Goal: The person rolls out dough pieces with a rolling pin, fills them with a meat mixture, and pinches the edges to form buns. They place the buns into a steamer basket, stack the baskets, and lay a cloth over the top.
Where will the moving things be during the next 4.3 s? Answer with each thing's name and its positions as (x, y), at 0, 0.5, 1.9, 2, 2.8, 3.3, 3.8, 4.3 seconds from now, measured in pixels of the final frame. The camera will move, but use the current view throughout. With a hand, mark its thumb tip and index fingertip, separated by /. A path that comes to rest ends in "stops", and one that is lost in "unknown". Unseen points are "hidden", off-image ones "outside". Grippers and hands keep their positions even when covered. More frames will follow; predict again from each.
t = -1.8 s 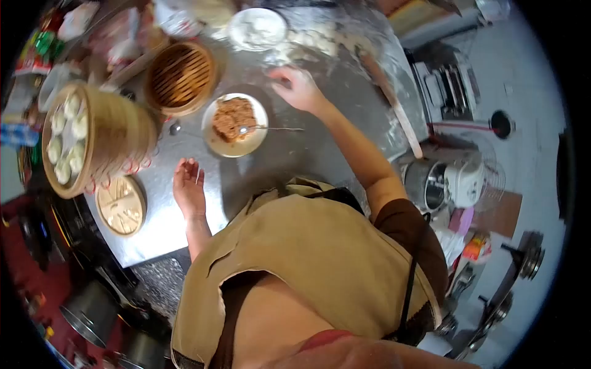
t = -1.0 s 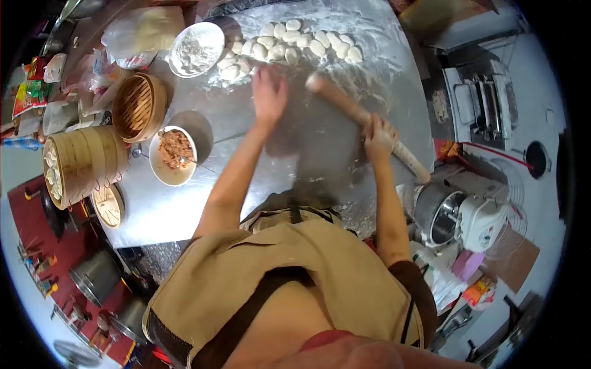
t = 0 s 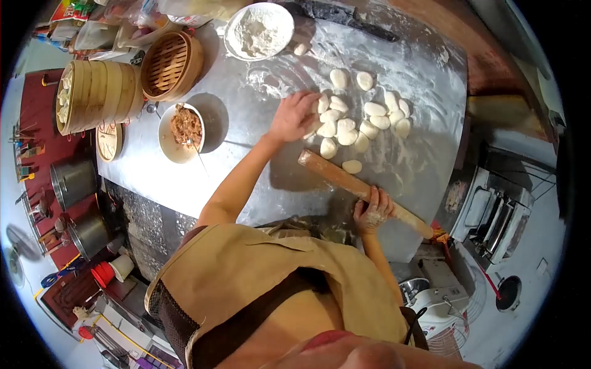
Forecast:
wooden rolling pin: (368, 193) (372, 195) (369, 228) (370, 229) (371, 225) (369, 226) (365, 236) (365, 236)
white dough piece: hidden hidden hidden hidden hidden (375, 199) (375, 199) (349, 197)
white dough piece: hidden hidden hidden hidden (403, 131) (402, 164) stops
left hand: (312, 116)/(318, 97) (255, 44)/(252, 33) (354, 169)/(376, 157) (347, 181)/(369, 178) (397, 131)/(405, 111) (340, 115)/(354, 101) (319, 182)/(340, 173) (347, 193)/(354, 182)
right hand: (364, 199)/(376, 186) (364, 199)/(377, 187) (351, 213)/(364, 203) (351, 214)/(363, 204) (341, 213)/(357, 203) (342, 214)/(358, 203) (339, 226)/(354, 218) (358, 215)/(366, 212)

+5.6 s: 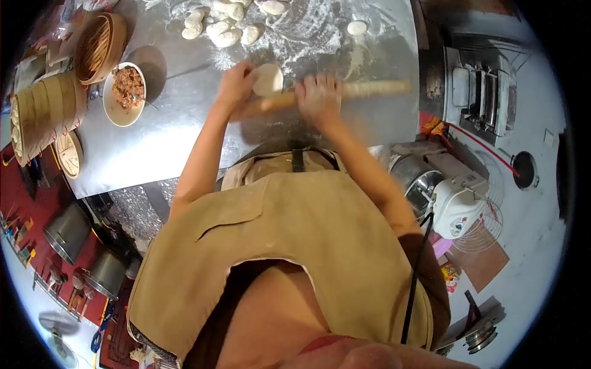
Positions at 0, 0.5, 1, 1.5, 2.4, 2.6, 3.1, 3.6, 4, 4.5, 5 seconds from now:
wooden rolling pin: (319, 94) (309, 78) (301, 85) (324, 90) (317, 88) (306, 69) (306, 96) (291, 75) (311, 97) (315, 97) (310, 75)
white dough piece: (267, 79) (261, 81) (240, 89) (177, 63) stops
white dough piece: (250, 35) (250, 35) (250, 35) (296, 76) (266, 82) (264, 73) (248, 86) (234, 86) (182, 88) stops
white dough piece: (227, 38) (227, 38) (227, 38) (227, 38) (227, 38) (227, 38) (227, 38) (227, 38) (237, 37) (277, 89) (271, 84)
left hand: (260, 73)/(256, 70) (256, 75)/(247, 73) (232, 84)/(224, 84) (294, 73)/(297, 64) (260, 79)/(255, 80) (262, 64)/(256, 63) (236, 82)/(238, 84) (232, 78)/(227, 79) (249, 43)/(231, 33) (271, 86)/(264, 82) (265, 74)/(259, 73)
right hand: (296, 84)/(310, 80) (280, 52)/(290, 50) (272, 83)/(281, 78) (317, 75)/(327, 78) (293, 79)/(304, 78) (284, 40)/(295, 37) (287, 89)/(296, 88) (268, 71)/(277, 71) (312, 89)/(321, 87) (308, 86)/(316, 87) (288, 53)/(300, 50)

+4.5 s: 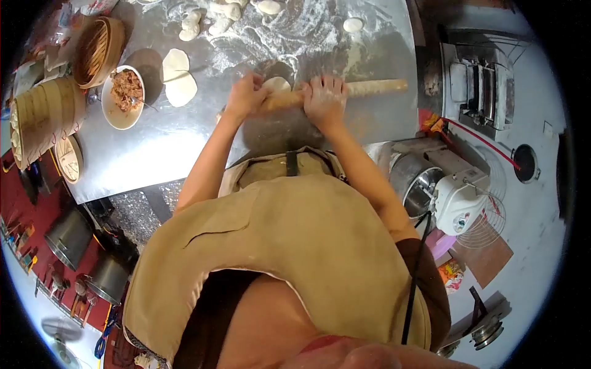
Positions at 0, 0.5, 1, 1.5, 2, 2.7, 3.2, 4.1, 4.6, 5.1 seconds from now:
wooden rolling pin: (314, 94) (308, 73) (304, 94) (291, 76) (289, 105) (306, 102) (318, 101) (306, 94) (306, 93) (300, 79)
white dough piece: (275, 89) (269, 83) (253, 91) (241, 91) (234, 95) (184, 116) stops
white dough piece: (219, 27) (219, 27) (219, 27) hidden hidden (213, 23) (289, 88) (265, 84) (260, 90) (251, 87)
left hand: (269, 85)/(262, 82) (263, 74)/(257, 73) (238, 89)/(238, 90) (230, 79)/(226, 79) (219, 98)/(218, 106) (234, 22)/(213, 22) (286, 88)/(295, 68) (266, 84)/(261, 75) (260, 85)/(256, 83) (245, 82)/(241, 80)
right hand: (306, 84)/(314, 85) (285, 51)/(297, 48) (283, 83)/(291, 78) (256, 50)/(269, 46) (266, 105)/(276, 96) (308, 93)/(315, 89) (319, 85)/(325, 85) (296, 88)/(305, 87) (291, 72)/(302, 66) (272, 66)/(283, 63)

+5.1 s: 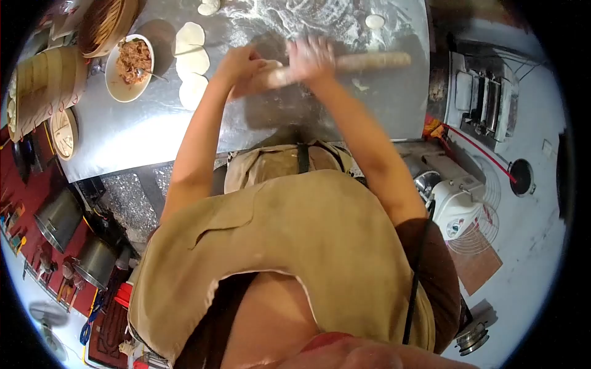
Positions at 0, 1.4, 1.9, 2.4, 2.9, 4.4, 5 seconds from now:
wooden rolling pin: (319, 67) (305, 74) (306, 98) (321, 91) (342, 81) (332, 79) (323, 55)
white dough piece: (268, 69) (243, 77) (235, 97) (222, 52) (177, 16) stops
white dough piece: outside outside outside outside outside (275, 62) (276, 62)
left hand: (263, 63)/(257, 61) (228, 63)/(227, 62) (215, 91)/(217, 97) (204, 49)/(203, 41) outside (268, 53)/(264, 52) (273, 46)/(268, 45)
right hand: (292, 51)/(303, 49) (281, 60)/(288, 56) (290, 89)/(294, 83) (317, 87)/(324, 83) (339, 73)/(345, 72) (310, 70)/(321, 66) (294, 19)/(305, 21)

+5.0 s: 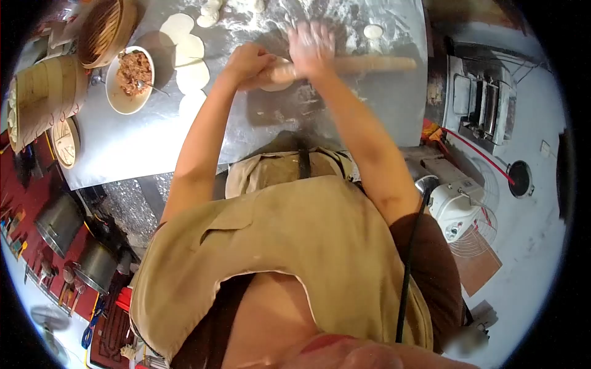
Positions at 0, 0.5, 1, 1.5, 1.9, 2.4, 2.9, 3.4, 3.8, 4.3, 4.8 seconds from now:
wooden rolling pin: (321, 67) (337, 96) (342, 93) (334, 98) (347, 105) (354, 98) (352, 92) (349, 82) (339, 75) (338, 85) (331, 80)
white dough piece: (275, 75) (300, 36) (290, 75) (272, 83) (220, 74) stops
white dough piece: outside outside outside outside outside (320, 40) (314, 57) (308, 72) (303, 72) (287, 74) (288, 70)
left hand: (272, 58)/(266, 58) (299, 34)/(294, 24) (282, 65)/(278, 63) (264, 81)/(260, 82) (264, 43)/(252, 27) (321, 46)/(321, 22) (324, 57)/(319, 34) (313, 70)/(302, 66) (309, 62)/(295, 61) (282, 66)/(276, 64) (285, 71)/(279, 69)
right hand: (293, 32)/(303, 33) (328, 87)/(334, 85) (327, 77)/(334, 81) (313, 82)/(322, 85) (340, 101)/(345, 94) (344, 91)/(349, 85) (341, 88)/(346, 83) (332, 57)/(339, 57) (321, 43)/(328, 43) (314, 70)/(322, 69) (308, 51)/(316, 51)

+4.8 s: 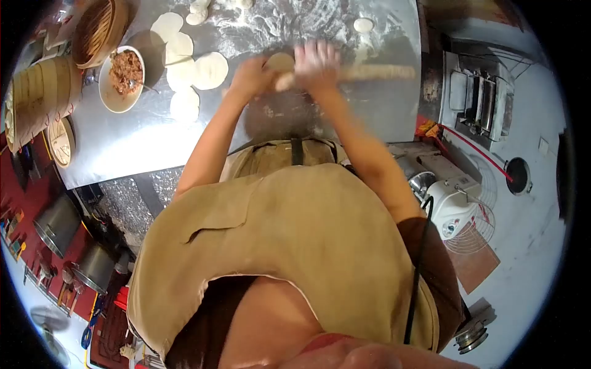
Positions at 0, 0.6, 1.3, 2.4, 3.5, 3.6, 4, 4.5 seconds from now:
wooden rolling pin: (320, 75) (318, 87) (341, 83) (345, 58) (346, 59) (348, 74) (343, 86) (337, 61)
white dough piece: (279, 65) (256, 74) (214, 31) stops
white dough piece: hidden hidden outside (303, 51) (306, 51) (294, 62) (282, 76) (283, 69)
left hand: (274, 66)/(268, 64) (243, 66)/(240, 69) (254, 10)/outside (299, 45)/(290, 42) (308, 46)/(299, 45) (291, 54)/(284, 55) (276, 70)/(271, 68) (281, 58)/(273, 52)
right hand: (297, 46)/(304, 46) (294, 67)/(303, 64) (337, 77)/(340, 72) (320, 43)/(328, 41) (329, 39)/(335, 38) (327, 66)/(335, 65) (321, 64)/(326, 64) (306, 34)/(317, 32)

